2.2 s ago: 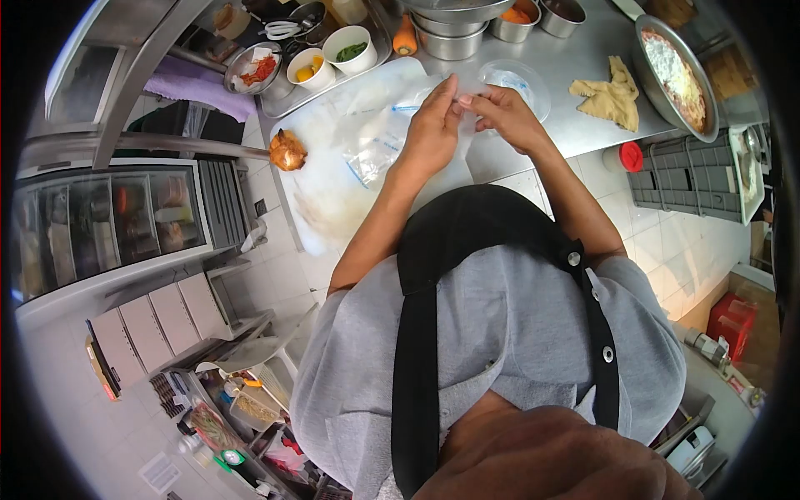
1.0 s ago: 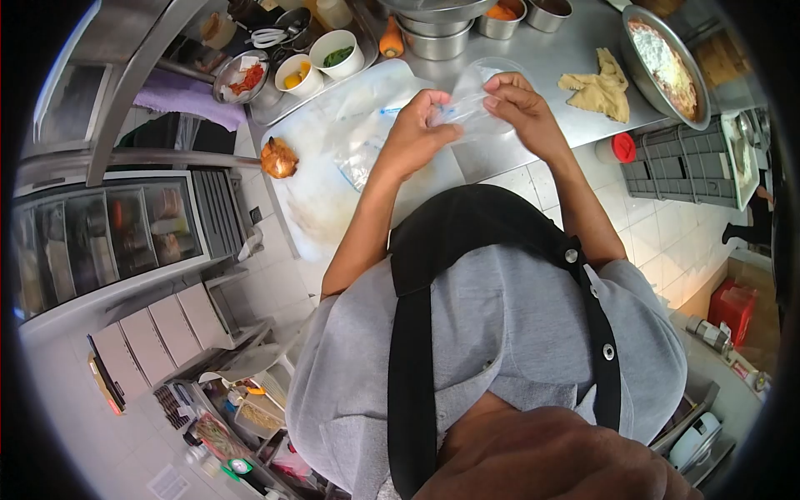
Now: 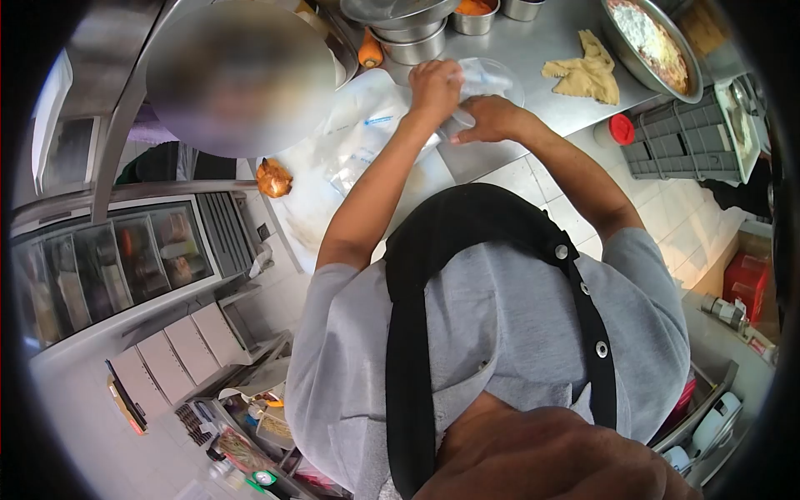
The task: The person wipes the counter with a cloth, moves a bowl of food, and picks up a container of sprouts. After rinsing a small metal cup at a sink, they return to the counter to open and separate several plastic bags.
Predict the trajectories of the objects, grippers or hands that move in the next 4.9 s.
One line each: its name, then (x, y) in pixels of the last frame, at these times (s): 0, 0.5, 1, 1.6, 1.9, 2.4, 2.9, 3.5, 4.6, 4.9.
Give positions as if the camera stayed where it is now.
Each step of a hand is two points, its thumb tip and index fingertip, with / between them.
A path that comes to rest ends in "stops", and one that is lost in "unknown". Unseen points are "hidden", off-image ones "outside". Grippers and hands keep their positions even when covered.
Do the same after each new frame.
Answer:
clear plastic bag: (468, 85) (501, 86) (473, 79) (473, 79) (473, 79) (473, 79) (473, 79) hidden hidden hidden
clear plastic bag: (371, 119) (371, 119) (371, 119) (392, 112) (403, 115) (428, 124) (451, 131) (448, 56) (472, 84) (472, 84)
pack of plastic bags: (356, 165) (356, 165) (356, 165) (356, 165) (356, 165) (356, 165) (356, 165) (356, 165) (386, 140) (387, 140)
clear plastic bag: hidden hidden hidden hidden hidden hidden hidden hidden (349, 180) (363, 169)
left hand: (459, 79)/(455, 70) (497, 80)/(499, 64) (526, 133)/(528, 115) (384, 134)/(381, 124) (384, 145)/(380, 132) (403, 130)/(399, 129) (424, 151)/(427, 138) (426, 71)/(423, 52) (339, 191)/(334, 178) (351, 182)/(346, 163)
right hand: (459, 140)/(467, 110) (579, 75)/(594, 68) (601, 65)/(607, 58) (429, 102)/(417, 106) (415, 113)/(410, 116) (429, 117)/(430, 122) (466, 115)/(451, 109) (462, 129)/(467, 87) (353, 181)/(348, 151) (363, 191)/(337, 158)

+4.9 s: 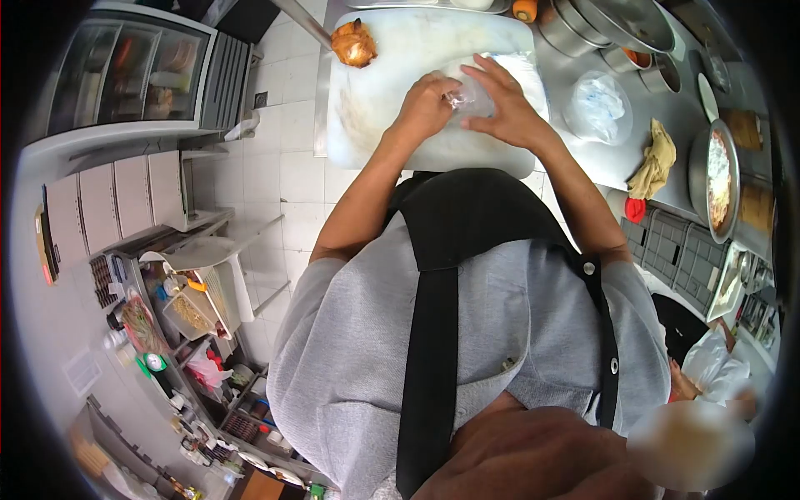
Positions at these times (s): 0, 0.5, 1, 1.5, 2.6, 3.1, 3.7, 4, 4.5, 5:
pack of plastic bags: (500, 87) (498, 85) (496, 85) (485, 89) (504, 90) (516, 102) (516, 108) stops
clear plastic bag: (465, 96) (453, 93) (433, 88) (424, 28) (485, 35) stops
clear plastic bag: hidden hidden hidden hidden (447, 80) (368, 23) (492, 78) (499, 86) (574, 121) (541, 128)
left hand: (450, 99)/(458, 80) (438, 94)/(442, 84) (417, 91)/(419, 81) (410, 32)/(396, 18) (442, 89)/(443, 80) (331, 1)/outside (436, 45)/(427, 40) (417, 40)/(401, 35) (536, 121)/(536, 113) (526, 138)/(531, 118)
right hand: (468, 118)/(466, 71) (465, 113)/(461, 75) (467, 111)/(462, 76) (469, 126)/(466, 84) (451, 113)/(456, 65) (459, 107)/(469, 72) (553, 112)/(528, 102) (555, 125)/(542, 125) (600, 142)/(592, 137) (571, 131)/(559, 123)

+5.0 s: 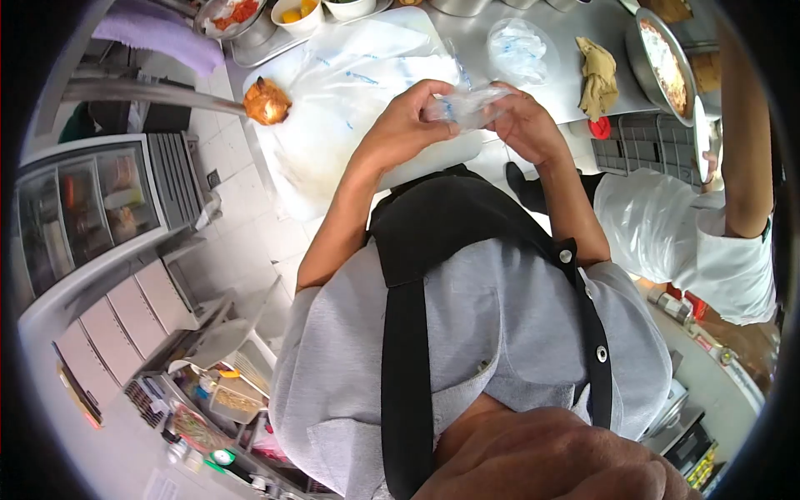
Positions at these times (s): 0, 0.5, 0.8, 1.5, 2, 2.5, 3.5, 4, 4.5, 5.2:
clear plastic bag: (369, 40) (369, 40) (369, 40) (369, 40) (369, 40) (369, 40) (369, 40) (369, 40) (369, 40) (411, 19)
clear plastic bag: (465, 107) (458, 45) (516, 39) (540, 56) (540, 56) (540, 56) (540, 56) hidden hidden hidden
clear plastic bag: (350, 81) (350, 81) (350, 81) (350, 81) (418, 65) (460, 64) (518, 86) (542, 39) (557, 48) (591, 53)
left hand: (455, 124)/(452, 101) (436, 61)/(424, 39) (506, 35)/(509, 19) (412, 70)/(366, 48) (389, 45)/(357, 35) (446, 78)/(415, 57) (487, 94)/(479, 81) (458, 55)/(457, 38) (514, 44)/(515, 34) (402, 29)/(398, 18)
right hand: (496, 96)/(481, 94) (502, 83)/(512, 32) (506, 89)/(511, 55) (532, 102)/(521, 91) (471, 121)/(457, 102) (487, 71)/(475, 68) (530, 66)/(526, 70) (525, 67)/(526, 30) (518, 88)/(522, 63) (501, 50)/(496, 21)

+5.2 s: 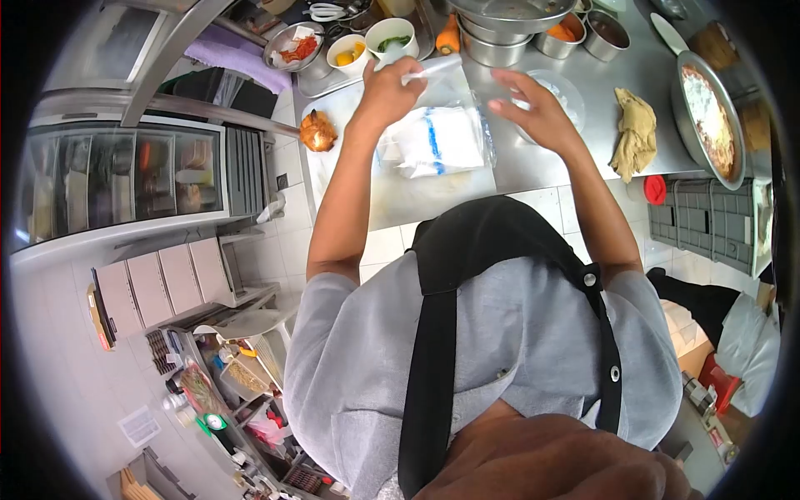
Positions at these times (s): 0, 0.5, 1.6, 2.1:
clear plastic bag: (425, 75) (442, 106) (491, 117) (481, 121)
left hand: (418, 84)/(416, 74) (437, 85)/(428, 63) (488, 116)/(486, 107) (472, 136)/(469, 127)
right hand: (493, 106)/(499, 75) (477, 91)/(472, 96) (501, 98)/(502, 102) (501, 116)/(516, 137)

